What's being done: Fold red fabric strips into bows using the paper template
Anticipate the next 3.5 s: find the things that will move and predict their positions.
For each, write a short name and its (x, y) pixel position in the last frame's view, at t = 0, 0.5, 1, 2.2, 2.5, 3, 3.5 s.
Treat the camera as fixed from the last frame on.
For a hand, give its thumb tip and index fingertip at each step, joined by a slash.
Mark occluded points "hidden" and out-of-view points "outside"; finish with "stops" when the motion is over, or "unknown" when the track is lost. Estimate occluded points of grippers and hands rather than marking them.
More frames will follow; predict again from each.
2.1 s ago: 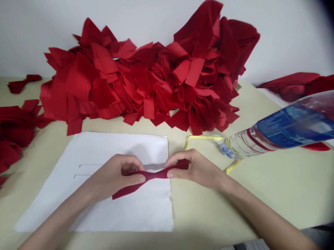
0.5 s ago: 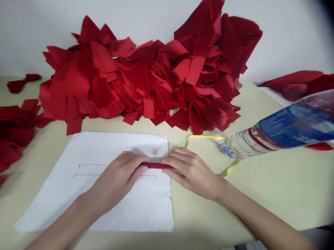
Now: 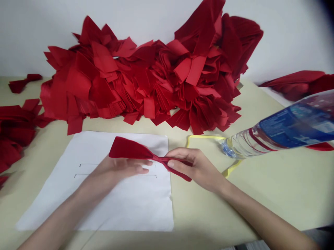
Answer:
red fabric bow: (158, 159) (152, 152) (152, 144) (151, 166) (158, 158) (160, 168) (155, 180)
left hand: (145, 164)/(147, 162) (128, 142)/(130, 142) (121, 139)/(120, 137) (158, 172)/(159, 163) (142, 153)/(139, 154) (142, 161)/(142, 156) (148, 177)/(145, 183)
right hand: (169, 162)/(164, 162) (175, 152)/(170, 154) (186, 140)/(183, 141) (165, 171)/(160, 157) (173, 163)/(166, 158) (168, 169)/(166, 168) (167, 173)/(162, 173)

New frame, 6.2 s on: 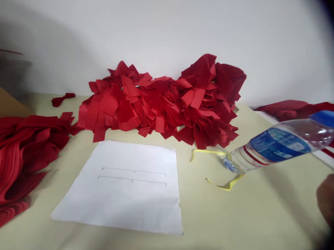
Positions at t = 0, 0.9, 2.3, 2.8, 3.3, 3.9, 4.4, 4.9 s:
red fabric strip: hidden hidden hidden hidden (184, 167) (174, 147) (166, 158) (167, 160)
white paper template: (128, 185) (158, 181) (161, 181) stops

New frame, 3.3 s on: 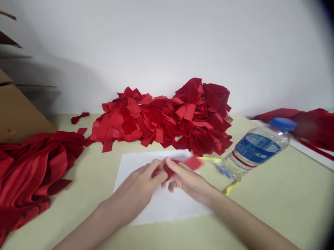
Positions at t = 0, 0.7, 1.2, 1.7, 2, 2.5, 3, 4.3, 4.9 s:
red fabric strip: (175, 167) (170, 153) (163, 164) (164, 166) (162, 178) (165, 173) (159, 167) (161, 160) (161, 161)
right hand: (166, 159)/(159, 172) (202, 140)/(201, 139) (178, 162)/(175, 157) (162, 190)/(157, 171) (167, 200)/(159, 167) (184, 174)/(182, 170) (183, 166)/(178, 161) (189, 154)/(189, 155) (189, 152)/(191, 158)

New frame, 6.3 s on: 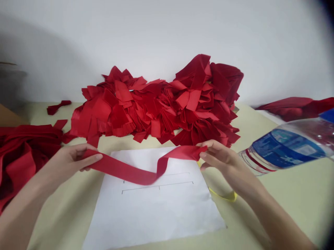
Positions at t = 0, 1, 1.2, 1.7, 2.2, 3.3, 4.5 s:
red fabric strip: (154, 176) (161, 178) stops
left hand: (104, 156)/(100, 158) (126, 179)/(132, 170) (124, 177)/(129, 170) (122, 178)/(127, 170) (122, 177)/(127, 170) (145, 178)/(149, 178) (147, 180)/(149, 180)
right hand: (200, 153)/(200, 150) (184, 174)/(177, 175) (180, 182)/(174, 179) (183, 179)/(177, 179) stops

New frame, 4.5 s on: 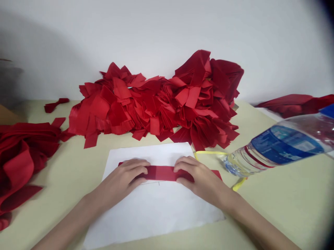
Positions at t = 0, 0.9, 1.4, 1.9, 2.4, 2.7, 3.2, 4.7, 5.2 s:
red fabric strip: (162, 173) (165, 174) (157, 173) (151, 173) (149, 173) (149, 171) (149, 172) (152, 163) (153, 163)
left hand: (145, 177)/(148, 177) (144, 177)/(147, 178) (142, 176)/(148, 180) (140, 174)/(147, 180) (139, 175)/(147, 179) (141, 176)/(148, 179) (143, 176)/(147, 179) (147, 197)/(148, 215) (138, 170)/(143, 171)
right hand: (181, 176)/(177, 175) (221, 175)/(213, 177) (181, 161)/(178, 151) (161, 179)/(159, 175) (156, 176)/(155, 176) (156, 177)/(155, 173) (155, 177)/(154, 176) (161, 166)/(160, 165) (166, 157)/(162, 156)

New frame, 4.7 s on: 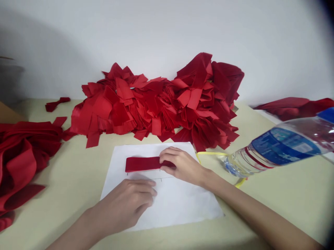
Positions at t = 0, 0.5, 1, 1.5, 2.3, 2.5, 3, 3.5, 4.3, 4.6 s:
red fabric strip: (154, 163) (156, 163) (156, 162) (158, 164) (162, 164) (162, 164) (162, 164) (164, 163) stops
left hand: (150, 197)/(151, 214) (141, 170)/(145, 171) (128, 159)/(125, 157) (130, 160)/(128, 157) (136, 162)/(134, 158) (135, 162)/(134, 159) (135, 161)/(134, 159) (138, 151)/(140, 151) (163, 166)/(165, 173) (161, 163)/(164, 172)
right hand: (163, 166)/(162, 165) (168, 157)/(165, 157) (184, 154)/(183, 151) (184, 156)/(184, 152) (189, 158)/(189, 157) (189, 158)/(190, 157) (190, 158)/(190, 157) (187, 150)/(185, 152) (171, 166)/(169, 168) (170, 167)/(169, 169)

